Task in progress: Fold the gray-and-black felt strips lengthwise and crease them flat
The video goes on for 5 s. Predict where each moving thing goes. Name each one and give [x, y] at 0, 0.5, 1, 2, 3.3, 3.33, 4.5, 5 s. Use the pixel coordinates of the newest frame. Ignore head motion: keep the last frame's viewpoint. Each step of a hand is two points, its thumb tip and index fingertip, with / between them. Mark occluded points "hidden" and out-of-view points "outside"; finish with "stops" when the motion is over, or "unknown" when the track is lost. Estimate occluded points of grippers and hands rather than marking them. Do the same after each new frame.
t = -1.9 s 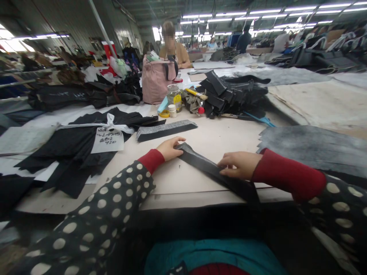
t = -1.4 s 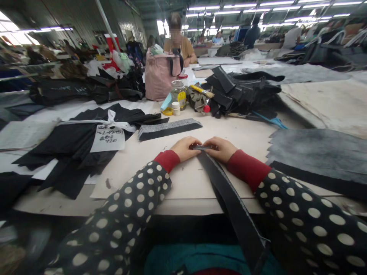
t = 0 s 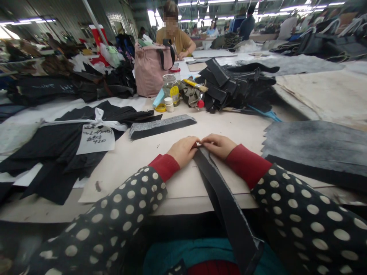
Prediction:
gray-and-black felt strip: [222, 196] [222, 197] [221, 199] [230, 146] [210, 147] [209, 147] [213, 149] [216, 149]
left hand: [196, 150]/[201, 145] [196, 150]/[201, 149] [199, 149]/[201, 151] [190, 147]/[192, 148] [184, 143]/[188, 144] [182, 141]/[187, 143] [207, 148]/[211, 149] [195, 150]/[200, 149]
right hand: [205, 145]/[200, 145] [211, 146]/[203, 146] [210, 149]/[204, 151] [202, 148]/[197, 147] [228, 150]/[224, 134] [231, 148]/[225, 134] [221, 148]/[215, 149] [237, 152]/[232, 150]

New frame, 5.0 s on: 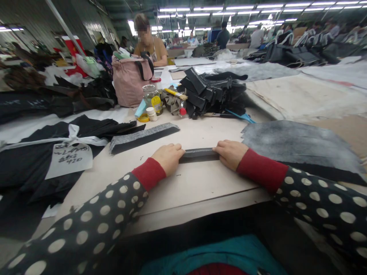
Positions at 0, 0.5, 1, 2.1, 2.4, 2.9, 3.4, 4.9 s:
gray-and-black felt strip: [199, 154] [204, 154] [192, 151] [181, 158] [174, 149] [171, 161] stops
yellow-handled brush: [175, 94] [175, 94] [175, 94] [175, 94] [175, 94] [176, 94] [187, 75] hidden
left hand: [179, 158]/[184, 156] [195, 158]/[193, 146] [185, 151]/[185, 155] [185, 140]/[188, 143] [171, 136]/[174, 134] [173, 139]/[175, 131] [173, 140]/[176, 135] [173, 141]/[177, 135]
right hand: [218, 155]/[215, 153] [218, 157]/[213, 142] [213, 135]/[209, 134] [203, 131]/[201, 124] [193, 121]/[185, 118] [184, 103]/[178, 94] [190, 79]/[189, 76] unknown

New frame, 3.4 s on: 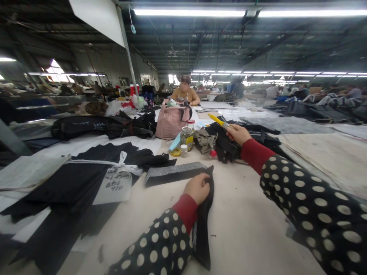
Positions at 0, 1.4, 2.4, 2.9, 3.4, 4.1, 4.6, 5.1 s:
yellow-handled brush: [222, 125] hidden [213, 130] [211, 132] [219, 146] [237, 177] [235, 188] [237, 177]
olive-gray rag: [205, 141] hidden [200, 129] stops

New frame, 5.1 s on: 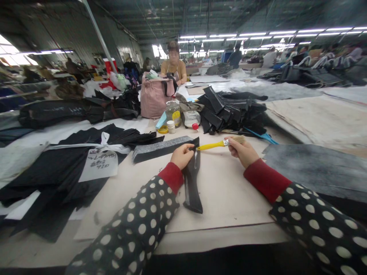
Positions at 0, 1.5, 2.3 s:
gray-and-black felt strip: [192, 173] [187, 167] [187, 167]
yellow-handled brush: [220, 144] [219, 178] [219, 179]
right hand: [229, 139]/[225, 139] [233, 187]/[220, 180] [233, 187]/[219, 180]

